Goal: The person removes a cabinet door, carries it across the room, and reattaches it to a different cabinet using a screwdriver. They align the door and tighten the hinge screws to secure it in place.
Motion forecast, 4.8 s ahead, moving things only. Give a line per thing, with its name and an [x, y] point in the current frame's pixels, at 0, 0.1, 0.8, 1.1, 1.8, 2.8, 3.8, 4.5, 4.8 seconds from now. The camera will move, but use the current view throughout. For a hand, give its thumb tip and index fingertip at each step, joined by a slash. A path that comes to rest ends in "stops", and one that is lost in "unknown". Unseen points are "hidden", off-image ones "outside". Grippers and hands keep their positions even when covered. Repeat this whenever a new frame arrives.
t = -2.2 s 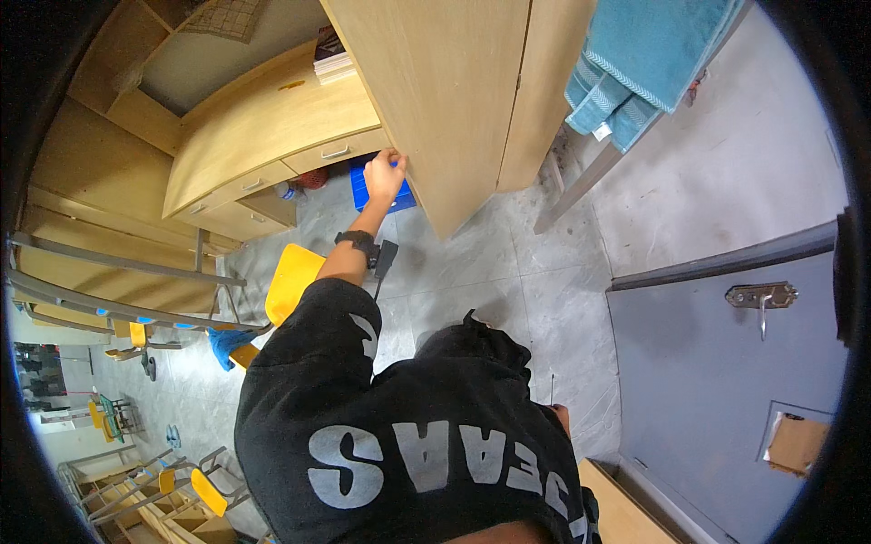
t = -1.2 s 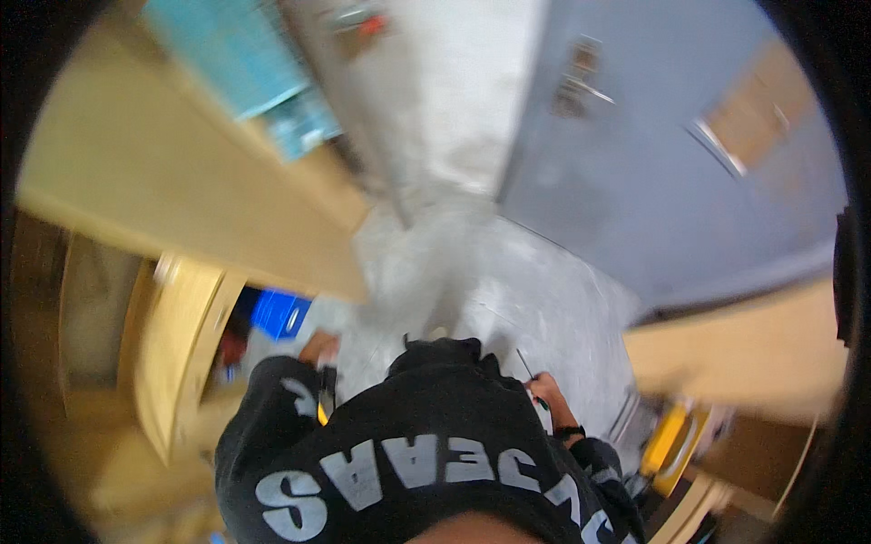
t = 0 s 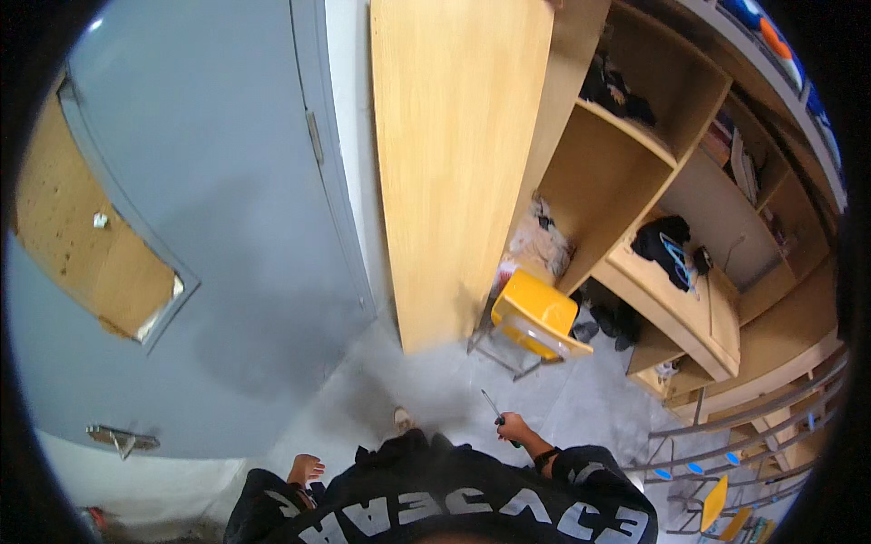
large light wooden door panel: [456, 163] [456, 163] [449, 131] [439, 117] [426, 142] [364, 186] [351, 164] [527, 155] [673, 320]
green-handled screwdriver: [499, 419] [501, 395] [539, 186] [523, 168] [540, 193] [512, 202] [500, 224] [594, 358] [612, 521]
left hand: [316, 458]/[319, 461] [322, 427]/[325, 429] [376, 180]/[368, 174] [384, 170]/[379, 170] [386, 211]/[381, 209] [309, 237]/[319, 226] [257, 245]/[276, 227] [369, 236]/[394, 228] [502, 301]/[522, 298]
right hand: [495, 431]/[497, 426] [494, 403]/[493, 400] [526, 184]/[529, 178] [510, 166]/[515, 157] [528, 186]/[526, 182] [498, 191]/[501, 195] [475, 213]/[487, 208] [579, 347]/[591, 344] [614, 503]/[621, 501]

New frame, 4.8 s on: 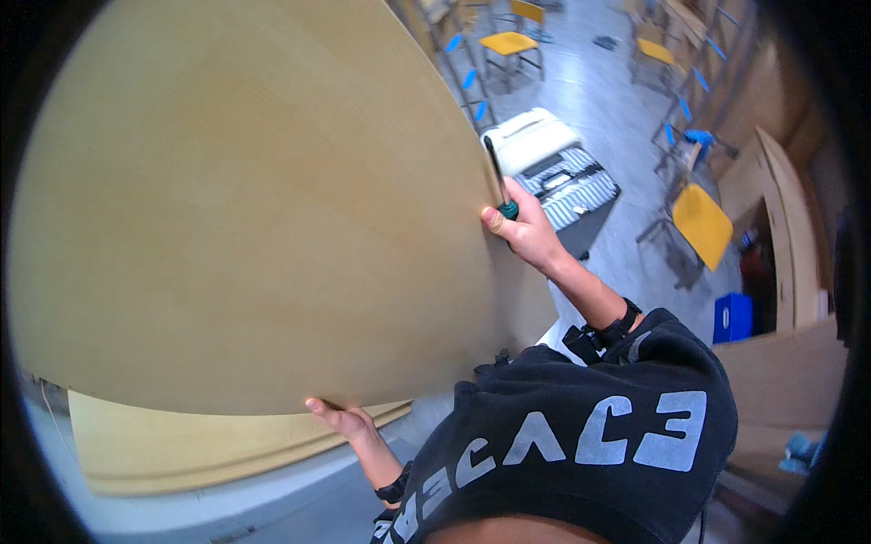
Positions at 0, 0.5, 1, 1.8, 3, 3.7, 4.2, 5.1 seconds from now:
large light wooden door panel: [259, 224] [598, 121] [745, 171] [747, 132] [676, 60] [659, 39] [657, 29] [608, 16]
green-handled screwdriver: [505, 199] [718, 237] [762, 332] [784, 269] [747, 124] [732, 141] [722, 139] [647, 63]
left hand: [304, 404]/[303, 372] [494, 177]/[497, 166] [647, 151]/[648, 169] [680, 76]/[692, 97] [615, 35]/[622, 38] [610, 39]/[612, 41] [614, 45]/[622, 50] [584, 28]/[592, 31]
right hand: [477, 213]/[479, 196] [712, 217]/[716, 209] [765, 310]/[773, 316] [789, 244]/[799, 259] [736, 117]/[731, 112] [726, 141]/[724, 139] [712, 136]/[715, 135] [649, 65]/[649, 60]

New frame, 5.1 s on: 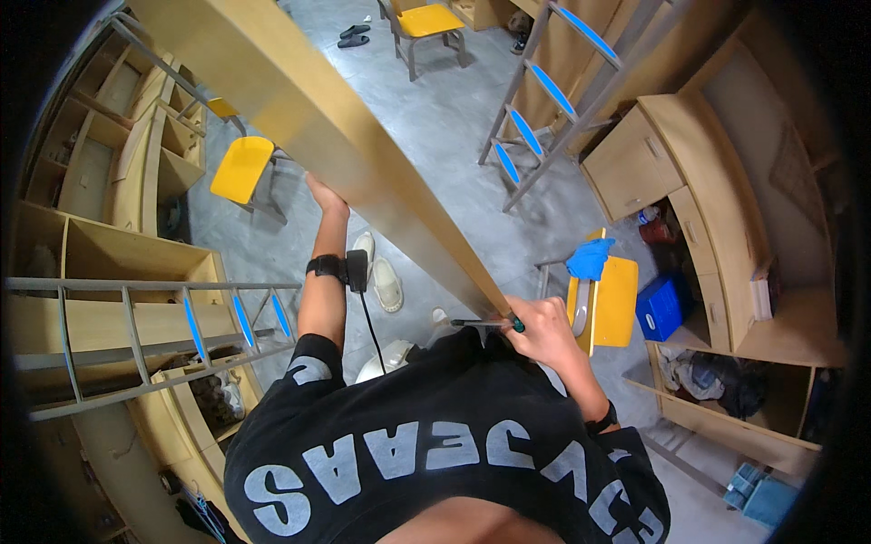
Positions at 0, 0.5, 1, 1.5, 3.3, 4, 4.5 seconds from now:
large light wooden door panel: [340, 143] [452, 20] outside outside outside outside outside
green-handled screwdriver: [504, 324] [570, 170] [571, 73] [537, 32] outside outside outside
left hand: [309, 166]/[325, 152] [291, 63]/[323, 59] [367, 6]/[388, 10] [377, 5]/[394, 9] outside outside outside
right hand: [509, 324]/[502, 303] [532, 159]/[552, 153] [543, 63]/[556, 68] [521, 28]/[535, 28] outside outside outside

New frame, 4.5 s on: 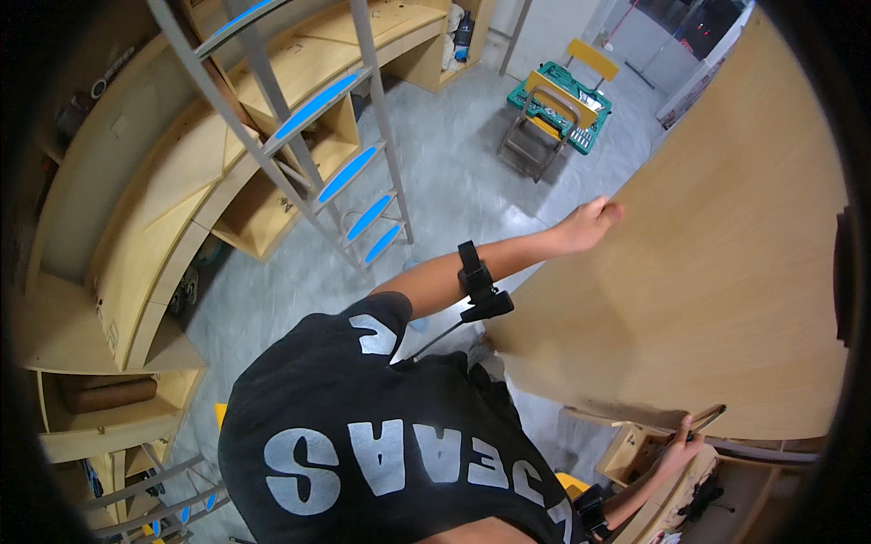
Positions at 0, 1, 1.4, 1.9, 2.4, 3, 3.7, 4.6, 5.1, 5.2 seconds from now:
large light wooden door panel: [701, 279] [656, 91] [619, 57] [567, 42] [516, 2] [539, 19] [519, 14] outside [537, 11] [542, 8]
green-handled screwdriver: [691, 431] [690, 212] [662, 168] [622, 91] [576, 53] [589, 66] [575, 52] [543, 26] [559, 29] [563, 32]
left hand: [617, 209]/[615, 208] [582, 99]/[580, 108] [541, 81]/[542, 87] [480, 21]/[485, 30] [448, 3]/[450, 6] [464, 6]/[470, 17] outside/[466, 10] outside outside/[487, 0] outside/[492, 1]
right hand: [689, 415]/[682, 424] [680, 202]/[683, 209] [652, 162]/[657, 169] [609, 87]/[614, 94] [567, 48]/[576, 51] [577, 60]/[582, 67] [564, 50]/[568, 59] [541, 24]/[549, 30] [554, 24]/[562, 28] [558, 27]/[565, 31]

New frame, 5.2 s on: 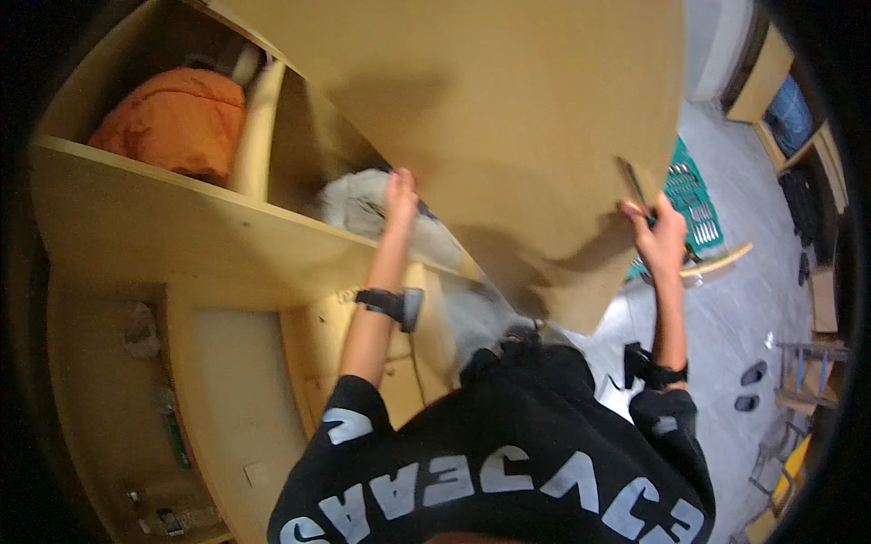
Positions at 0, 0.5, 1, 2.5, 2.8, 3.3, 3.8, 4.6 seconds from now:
large light wooden door panel: [517, 129] [502, 68] [467, 102] [453, 190] [426, 241] [456, 357] [473, 272] [456, 255]
green-handled screwdriver: [644, 207] [662, 187] [658, 166] [600, 123] [623, 186] [676, 249] [657, 227] [674, 260]
left hand: [404, 169]/[409, 168] [443, 172]/[432, 158] [375, 159]/[381, 156] [342, 272]/[328, 267] [368, 332]/[343, 331] [404, 411]/[383, 406] [430, 496]/[430, 494] [404, 473]/[400, 474]
right hand: [626, 201]/[636, 188] [645, 189]/[655, 171] [632, 171]/[641, 151] [570, 142]/[581, 139] [590, 183]/[602, 180] [647, 241]/[640, 209] [628, 209]/[620, 191] [655, 238]/[644, 218]

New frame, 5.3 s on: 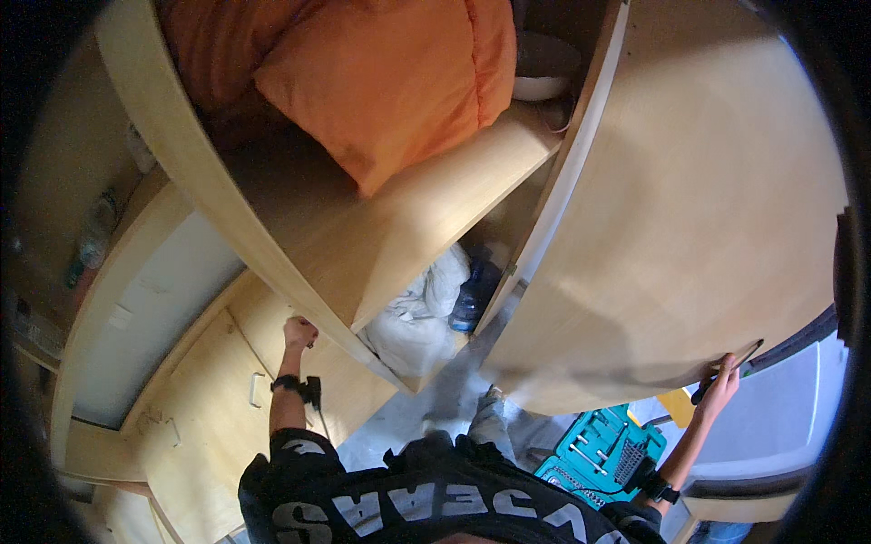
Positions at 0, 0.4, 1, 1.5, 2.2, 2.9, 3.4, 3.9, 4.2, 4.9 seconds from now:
large light wooden door panel: [680, 231] [677, 233] [667, 233] [650, 259] [653, 257] [661, 264] [639, 310] [626, 334] [631, 347] [631, 348]
left hand: [313, 332]/[312, 333] [410, 436]/[411, 429] [516, 209]/[521, 206] [408, 162]/[401, 157] [396, 156]/[391, 151] [402, 124]/[401, 116] [484, 240]/[471, 238] [448, 311]/[448, 303] [462, 317]/[462, 308] [482, 304]/[479, 302]

